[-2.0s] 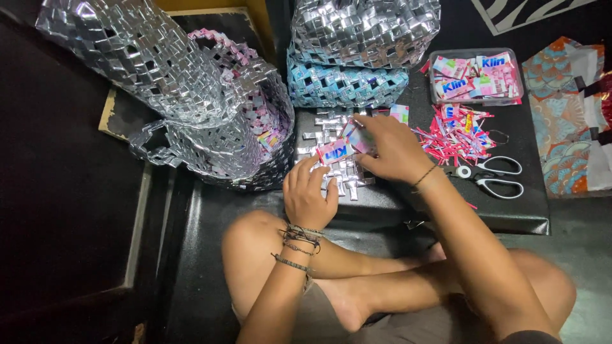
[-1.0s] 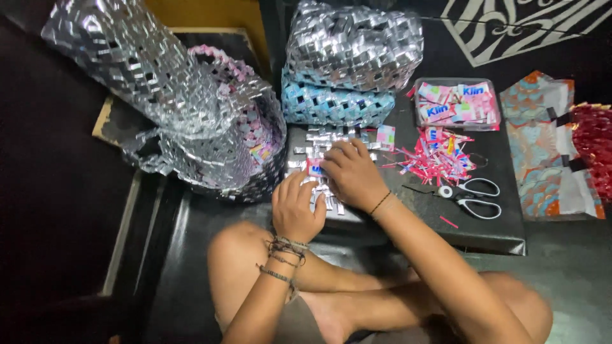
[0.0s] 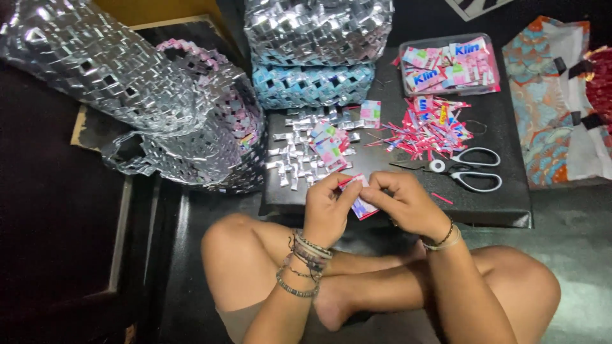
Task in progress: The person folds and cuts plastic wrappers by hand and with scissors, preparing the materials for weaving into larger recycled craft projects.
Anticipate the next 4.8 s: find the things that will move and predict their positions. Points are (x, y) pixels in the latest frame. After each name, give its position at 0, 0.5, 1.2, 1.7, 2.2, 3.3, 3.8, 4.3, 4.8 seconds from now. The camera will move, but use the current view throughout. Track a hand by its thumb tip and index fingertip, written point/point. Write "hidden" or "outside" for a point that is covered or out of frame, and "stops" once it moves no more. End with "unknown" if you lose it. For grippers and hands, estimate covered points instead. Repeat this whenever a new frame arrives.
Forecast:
pink Klin wrapper with silver lining: (361, 197) (372, 193) (364, 184) (355, 187) (366, 188) (382, 196) (362, 221) (375, 200) (365, 202)
left hand: (359, 186)/(360, 191) (358, 184)/(364, 211) (363, 183)/(356, 209) (355, 185)/(349, 205) (368, 191)/(359, 211) (374, 199)/(373, 210) (361, 199)/(344, 207) (377, 212)/(353, 191) (356, 199)/(356, 188)
right hand: (363, 193)/(379, 207) (377, 188)/(397, 213) (374, 192)/(374, 171) (366, 192)/(372, 182) (374, 195)/(375, 185) (405, 183)/(399, 209) (363, 254)/(384, 229) (374, 213)/(380, 201) (370, 218)/(373, 206)

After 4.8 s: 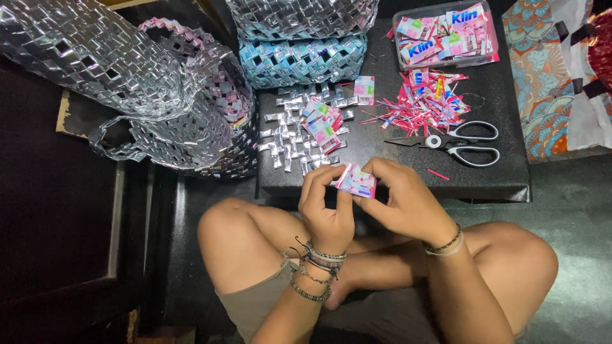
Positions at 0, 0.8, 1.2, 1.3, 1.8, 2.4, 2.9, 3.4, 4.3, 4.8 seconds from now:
pink Klin wrapper with silver lining: (356, 182) (343, 174) (358, 188) (364, 191) (364, 171) (374, 212) (356, 196) (352, 163) (349, 163) (345, 166)
left hand: (346, 178)/(345, 167) (331, 168)/(341, 168) (346, 181)/(358, 182) (355, 185)/(362, 194) (358, 171)/(361, 183) (360, 190)/(349, 207) (351, 171)/(359, 183) (355, 169)/(349, 188) (342, 168)/(346, 179) (347, 170)/(354, 180)
right hand: (362, 198)/(365, 186) (353, 177)/(350, 176) (372, 189)/(366, 198) (378, 185)/(377, 195) (373, 177)/(367, 158) (381, 193)/(366, 193) (371, 191)/(356, 171) (369, 175)/(360, 144) (368, 176)/(352, 143) (362, 174)/(344, 145)

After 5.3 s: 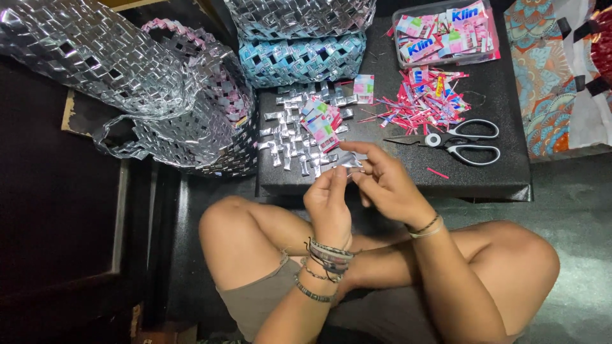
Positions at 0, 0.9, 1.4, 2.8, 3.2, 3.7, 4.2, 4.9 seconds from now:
pink Klin wrapper with silver lining: (348, 162) (354, 162) (351, 162) (360, 169) (354, 173) (359, 176) (363, 175) (371, 173)
left hand: (339, 168)/(349, 170) (345, 167)/(353, 178) (345, 164)/(360, 177) (360, 177)/(366, 180) (342, 176)/(355, 173) (368, 183)/(348, 156) (351, 170)/(352, 174) (359, 169)/(360, 168)
right hand: (359, 176)/(346, 145) (366, 175)/(355, 131) (357, 178)/(351, 139) (370, 183)/(364, 135) (366, 192)/(356, 141) (378, 185)/(365, 142) (368, 192)/(376, 143) (386, 167)/(368, 161)

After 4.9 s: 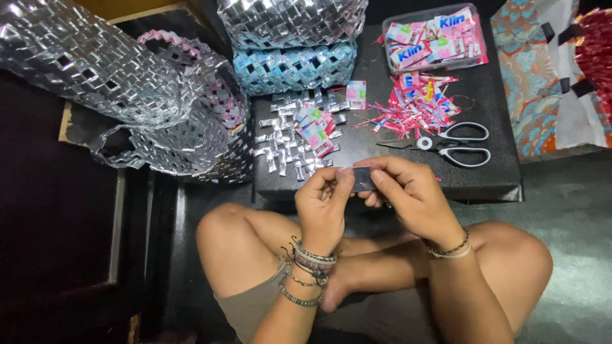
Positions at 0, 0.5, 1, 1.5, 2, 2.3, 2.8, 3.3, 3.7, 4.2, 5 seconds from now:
pink Klin wrapper with silver lining: (361, 179) (360, 183) (362, 177) (358, 179) (346, 178) (342, 179) (346, 178) (346, 183) (347, 190) (353, 191) (351, 184)
left hand: (349, 174)/(351, 173) (352, 181)/(351, 183) (351, 177)/(349, 172) (344, 177)/(353, 176) (342, 177)/(343, 170) (341, 178)/(341, 170) (343, 179)/(343, 169) (354, 191)/(350, 168) (361, 199)/(354, 178) (356, 194)/(349, 186) (347, 191)/(348, 182)
right hand: (376, 172)/(358, 167) (371, 176)/(353, 166) (360, 180)/(351, 168) (369, 164)/(374, 199) (362, 181)/(357, 176) (360, 180)/(354, 179) (355, 183)/(359, 179) (358, 190)/(351, 192) (361, 188)/(353, 197) (364, 186)/(359, 195) (362, 190)/(356, 182)

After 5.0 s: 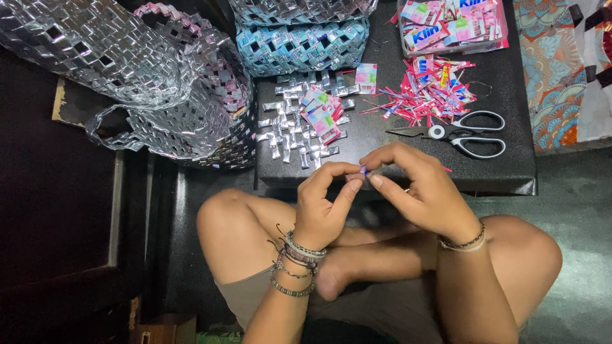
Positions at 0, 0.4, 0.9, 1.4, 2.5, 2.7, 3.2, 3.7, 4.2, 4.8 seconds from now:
left hand: (358, 179)/(361, 169) (351, 176)/(342, 153) (346, 170)/(351, 167) (341, 162)/(350, 159) (364, 179)/(363, 167) (355, 173)/(359, 168) (344, 163)/(358, 173) (355, 161)/(359, 163) (347, 157)/(358, 161) (351, 159)/(364, 164)
right hand: (375, 178)/(369, 169) (361, 181)/(359, 171) (362, 173)/(360, 164) (380, 160)/(359, 152) (382, 181)/(372, 188) (379, 177)/(364, 180) (363, 168)/(362, 170) (367, 162)/(365, 166) (373, 152)/(370, 164) (380, 150)/(371, 167)

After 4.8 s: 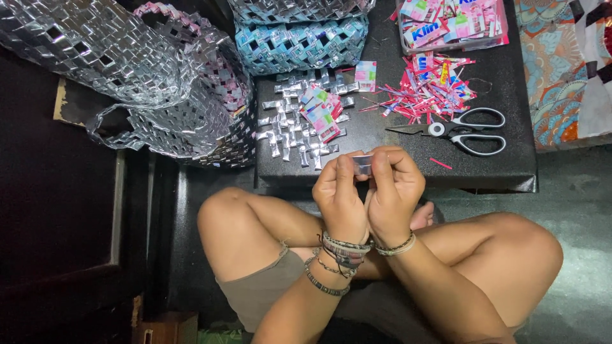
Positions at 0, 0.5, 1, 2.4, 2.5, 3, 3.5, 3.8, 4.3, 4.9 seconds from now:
pink Klin wrapper with silver lining: (362, 164) (363, 164) (360, 160) (346, 163) (346, 166) (342, 189) (370, 183) (379, 187) (376, 188) (372, 190)
left hand: (349, 159)/(362, 164) (344, 156)/(361, 162) (341, 155)/(353, 149) (344, 161)/(352, 166) (343, 161)/(353, 167) (359, 170)/(347, 164) (354, 166)/(352, 165) (366, 175)/(360, 174) (379, 194)/(370, 174) (369, 179)/(364, 188)
right hand: (377, 150)/(369, 167) (384, 149)/(372, 166) (371, 161)/(365, 137) (355, 164)/(361, 154) (360, 161)/(362, 158) (355, 192)/(360, 195) (367, 177)/(370, 155) (390, 179)/(406, 169) (388, 174)/(387, 173) (375, 183)/(378, 179)

